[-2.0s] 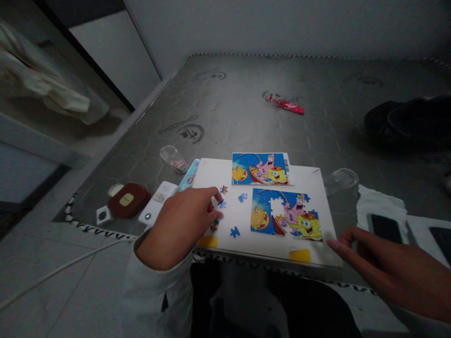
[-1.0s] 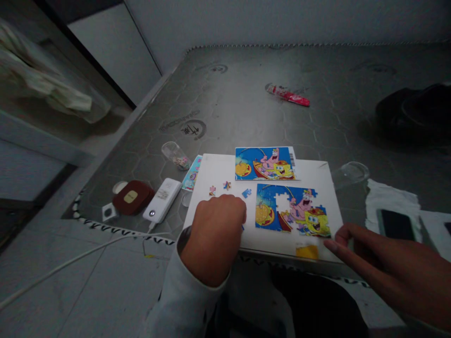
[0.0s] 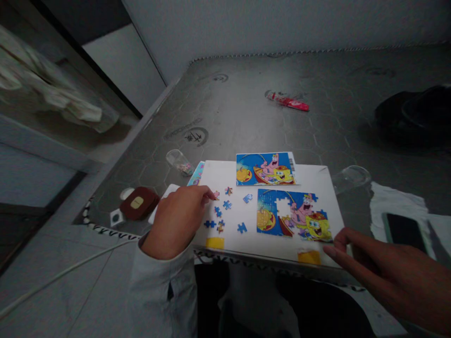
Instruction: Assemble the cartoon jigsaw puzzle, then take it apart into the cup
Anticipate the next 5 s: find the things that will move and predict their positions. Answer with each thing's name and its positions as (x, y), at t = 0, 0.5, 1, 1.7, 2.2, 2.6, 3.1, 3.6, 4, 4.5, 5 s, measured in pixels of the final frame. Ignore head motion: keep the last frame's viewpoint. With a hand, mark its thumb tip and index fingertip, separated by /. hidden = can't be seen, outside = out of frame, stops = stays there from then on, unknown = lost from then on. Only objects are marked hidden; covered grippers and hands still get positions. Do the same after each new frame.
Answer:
pink jigsaw piece: (216, 194) (216, 194) (219, 202) (231, 200) (232, 204) (288, 224) (302, 229) (300, 226) (298, 225) hidden hidden
left hand: (208, 199)/(213, 200) (215, 198)/(215, 194) (218, 201)/(216, 202) (220, 200)/(221, 198) (231, 202)/(227, 204) (286, 221)/(289, 223) (300, 228)/(297, 231) (299, 226)/(293, 227) (296, 225)/(289, 221) (292, 224)/(286, 220) (253, 201)/(247, 201)
right hand: (331, 250)/(333, 257) (327, 251)/(330, 254) (328, 247)/(331, 255) (333, 243)/(341, 256) (330, 244)/(337, 253) (321, 242)/(331, 252) (307, 229)/(314, 229) stops

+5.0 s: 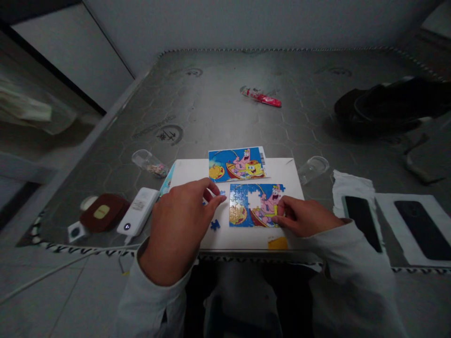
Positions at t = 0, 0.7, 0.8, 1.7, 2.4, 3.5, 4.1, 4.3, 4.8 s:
partly assembled cartoon jigsaw puzzle: (260, 206) (260, 206) (260, 206) (260, 206) (260, 206) (257, 213) stops
left hand: (222, 198)/(217, 198) (214, 195)/(207, 195) (209, 194)/(203, 195) (197, 193)/(194, 193) (180, 187)/(178, 191) (189, 223)/(190, 213) (189, 229)/(195, 222) (192, 220)/(197, 220) (201, 214)/(205, 211)
right hand: (275, 218)/(283, 218) (271, 216)/(278, 216) (271, 216)/(278, 216) (267, 225)/(279, 226) (286, 222)/(292, 214) (284, 222)/(297, 219) (287, 224)/(295, 224) stops

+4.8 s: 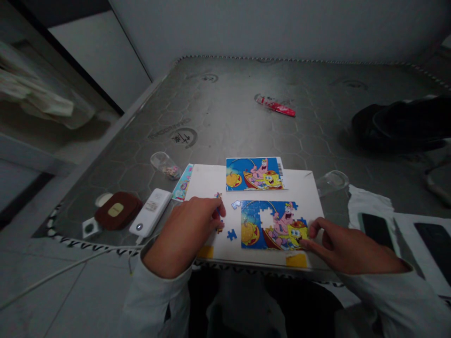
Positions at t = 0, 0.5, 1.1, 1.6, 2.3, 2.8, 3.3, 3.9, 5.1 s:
blue, red and yellow jigsaw piece: (219, 228) (219, 228) (218, 226) (261, 218) (263, 222) stops
left hand: (218, 221)/(222, 219) (210, 212)/(215, 209) (217, 232)/(219, 223) (260, 217)/(258, 215) (260, 219)/(260, 211) (243, 208)/(241, 204) (215, 198)/(213, 195) (217, 200)/(217, 199) (215, 205)/(216, 203)
right hand: (303, 241)/(311, 239) (303, 241)/(310, 239) (299, 238)/(306, 236) (279, 232)/(286, 230) (267, 228)/(275, 228) (268, 228)/(276, 228) (268, 227)/(278, 229) (277, 224)/(282, 227) (300, 222)/(289, 219)

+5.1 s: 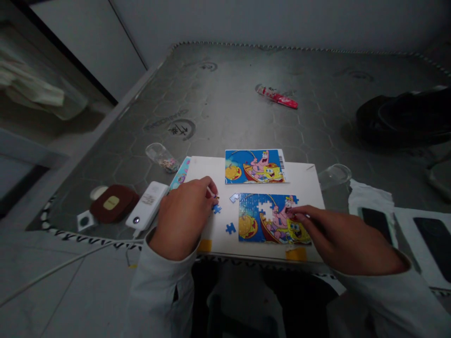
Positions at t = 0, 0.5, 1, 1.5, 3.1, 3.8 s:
pink and blue jigsaw piece: (216, 197) (213, 196) (212, 200) (215, 198) (216, 196) (267, 209)
left hand: (214, 198)/(215, 196) (209, 196)/(211, 196) (202, 196)/(209, 198) (207, 194)/(212, 196) (210, 188)/(215, 190) (263, 206)/(266, 208)
right hand: (301, 216)/(289, 213) (290, 206)/(277, 195) (276, 218)/(265, 216) (262, 228)/(249, 228) unknown

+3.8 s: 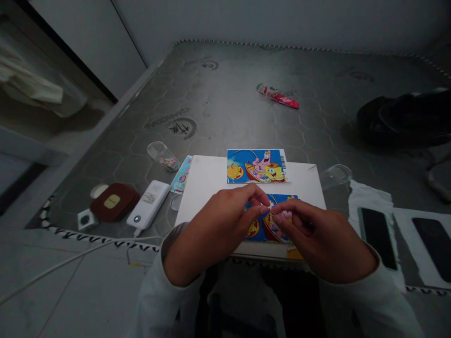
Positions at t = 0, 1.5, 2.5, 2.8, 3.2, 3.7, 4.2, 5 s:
left hand: (266, 206)/(268, 207) (261, 220)/(256, 215) (268, 207)/(265, 208) (266, 207)/(266, 210) (268, 204)/(271, 199) (270, 208)/(266, 211) (269, 210)/(269, 205) (268, 216)/(263, 214)
right hand: (277, 216)/(272, 216) (280, 212)/(278, 213) (276, 211)/(277, 212) (275, 209)/(277, 212) (277, 214)/(275, 218) (276, 213)/(276, 215) (279, 209)/(279, 211) (276, 206)/(277, 210)

